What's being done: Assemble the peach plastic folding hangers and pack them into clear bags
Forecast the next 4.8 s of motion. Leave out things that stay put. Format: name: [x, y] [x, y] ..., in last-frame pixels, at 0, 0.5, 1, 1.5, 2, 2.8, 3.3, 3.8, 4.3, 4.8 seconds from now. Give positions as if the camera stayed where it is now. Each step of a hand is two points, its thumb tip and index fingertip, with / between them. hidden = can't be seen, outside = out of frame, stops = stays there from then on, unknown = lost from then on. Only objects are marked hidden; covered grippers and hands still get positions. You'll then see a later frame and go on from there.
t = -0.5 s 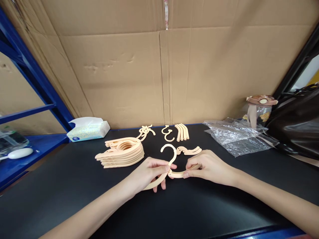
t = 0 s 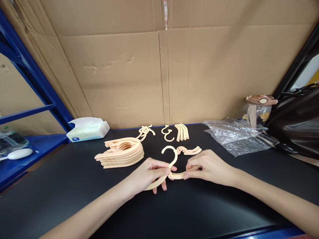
peach folding hanger body with hook: [167, 171] [169, 174] [169, 175] [169, 177] [169, 176] [168, 170] [178, 172] [193, 180] [196, 180] [195, 176]
long peach hanger arm: [182, 175] [183, 178] [182, 181] [182, 183] [182, 182] [184, 157] [182, 144] [180, 152] [181, 161] [182, 163]
left hand: [175, 168]/[178, 170] [176, 172]/[180, 173] [176, 176]/[180, 179] [175, 177]/[179, 181] [174, 176]/[179, 184] [173, 173]/[163, 179] [177, 183]/[173, 181] [173, 186]/[179, 179] [174, 182]/[182, 180] [173, 180]/[182, 181]
right hand: [183, 178]/[190, 178] [183, 181]/[192, 182] [182, 182]/[193, 184] [182, 183]/[193, 184] [183, 181]/[193, 184] [190, 158]/[188, 157] [185, 165]/[182, 164] [191, 159]/[194, 161] [190, 162]/[187, 164] [190, 159]/[187, 165]

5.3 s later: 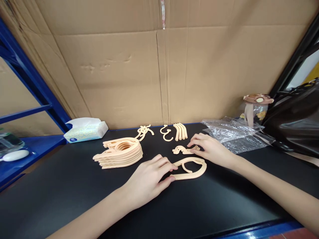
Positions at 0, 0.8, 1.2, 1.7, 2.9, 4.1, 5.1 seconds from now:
peach folding hanger body with hook: [194, 175] [195, 175] [194, 174] [195, 173] [186, 167] [184, 162] [182, 166]
long peach hanger arm: [186, 160] [186, 160] [185, 160] [185, 160] [179, 159] [183, 141] [183, 141]
small peach hanger end piece: [184, 151] [186, 151] [186, 151] [180, 148] [165, 159] [167, 165] [167, 171]
left hand: [174, 176]/[177, 173] [170, 167]/[173, 168] [170, 168]/[172, 170] [171, 172]/[178, 159] [168, 164]/[168, 156] [167, 169]/[170, 167] [174, 177]/[165, 177]
right hand: [190, 149]/[188, 148] [192, 150]/[193, 153] [192, 151]/[195, 155] [187, 151]/[189, 153] [186, 168]/[186, 172] [186, 163]/[188, 166] [184, 171]/[183, 170]

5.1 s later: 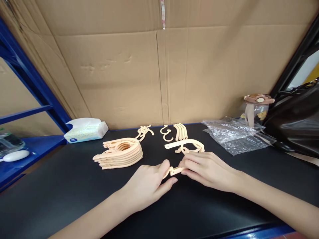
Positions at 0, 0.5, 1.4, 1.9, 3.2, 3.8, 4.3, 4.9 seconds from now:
peach folding hanger body with hook: [182, 167] [182, 170] [182, 170] [182, 171] [183, 170] [190, 168] [190, 171] [188, 169]
long peach hanger arm: [183, 141] [183, 143] [184, 144] [183, 145] [183, 142] [177, 156] [177, 143] [183, 138]
small peach hanger end piece: [167, 173] [167, 174] [169, 174] [168, 176] [167, 178] [168, 175] [168, 184] [171, 158]
left hand: [174, 178]/[166, 178] [170, 177]/[163, 177] [170, 177]/[163, 178] [170, 179]/[164, 181] [170, 180]/[167, 181] [169, 178]/[166, 180] [166, 184]/[167, 187] [162, 171]/[171, 176]
right hand: [184, 172]/[183, 171] [184, 174]/[183, 174] [183, 173]/[183, 175] [183, 175]/[181, 176] [183, 174]/[182, 173] [188, 155]/[187, 158] [186, 157]/[181, 152] [187, 151]/[184, 145]

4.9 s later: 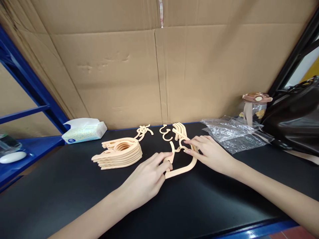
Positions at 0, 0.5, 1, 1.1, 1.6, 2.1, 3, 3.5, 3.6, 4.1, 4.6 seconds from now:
peach folding hanger body with hook: [187, 168] [184, 168] [186, 172] [186, 173] [169, 182] [162, 178] [167, 167] [167, 164] [167, 163] [167, 160] [168, 160]
long peach hanger arm: [182, 137] [183, 135] [174, 148] [174, 152] [179, 170] [172, 177] [173, 177] [172, 171] [171, 172] [171, 169] [172, 168]
small peach hanger end piece: [170, 157] [171, 163] [171, 169] [171, 167] [166, 160] [171, 162] hidden hidden hidden hidden hidden
small peach hanger end piece: [184, 149] [184, 149] [184, 149] [184, 149] [184, 149] [184, 149] [186, 150] [186, 156] [185, 154] [187, 151] [187, 154]
left hand: [162, 171]/[170, 175] [173, 185]/[171, 178] [166, 172]/[169, 177] [164, 169]/[164, 175] [167, 169]/[166, 161] [163, 167]/[169, 166] [173, 183]/[171, 181] [169, 176]/[167, 182] [173, 178]/[167, 182] [172, 174]/[173, 178] [169, 174]/[172, 180]
right hand: [186, 150]/[183, 144] [187, 150]/[184, 147] [185, 160]/[179, 156] [184, 165]/[178, 160] [183, 178]/[176, 171] [185, 168]/[177, 165] [186, 156]/[180, 149] [186, 154]/[184, 157] [186, 153]/[187, 157] [185, 153]/[188, 156] [185, 155]/[189, 162]

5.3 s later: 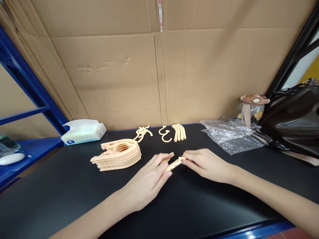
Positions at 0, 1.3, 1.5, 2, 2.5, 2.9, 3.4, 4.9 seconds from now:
small peach hanger end piece: [184, 159] [183, 156] [187, 157] [188, 156] [182, 159] [183, 161] [185, 162] [186, 167]
left hand: [171, 172]/[173, 178] [170, 174]/[170, 180] [170, 172]/[169, 180] [171, 174]/[171, 180] [170, 174]/[171, 179] [170, 174]/[170, 180] [171, 175]/[176, 174] [172, 178]/[181, 168]
right hand: [183, 161]/[188, 168] [184, 156]/[185, 164] [182, 161]/[181, 156] [182, 160]/[182, 158] [182, 158]/[187, 168] [183, 156]/[187, 170] [180, 166]/[191, 171] [182, 169]/[189, 172]

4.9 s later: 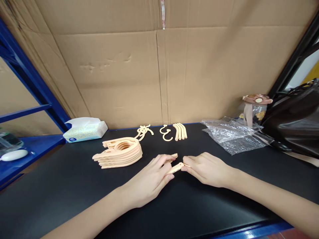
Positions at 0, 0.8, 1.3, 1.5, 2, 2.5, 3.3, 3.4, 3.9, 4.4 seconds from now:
peach folding hanger body with hook: [169, 161] [170, 161] [170, 162] [170, 162] [163, 164] [162, 163] [162, 162] [162, 161] [163, 161] [163, 165]
long peach hanger arm: [175, 169] [174, 171] [175, 171] [175, 171] [171, 174] [169, 174] [173, 182] [174, 182] [173, 181] [172, 177]
small peach hanger end piece: [187, 166] [187, 167] [188, 170] [189, 171] [192, 169] [180, 157] [175, 166] [176, 166] [173, 172] [181, 175]
left hand: [173, 176]/[182, 167] [173, 177]/[181, 169] [172, 177]/[179, 173] [173, 178]/[179, 175] [174, 179]/[172, 166] [175, 180]/[172, 160] [178, 193]/[170, 153] [178, 193]/[169, 152] [176, 190]/[167, 152] [177, 186]/[167, 152]
right hand: [183, 168]/[190, 171] [183, 169]/[191, 171] [184, 171]/[191, 171] [184, 171]/[191, 172] [193, 173]/[196, 175] [188, 166]/[185, 172] [186, 194]/[189, 189] [186, 195]/[188, 189] [190, 188]/[179, 187] [191, 176]/[180, 182]

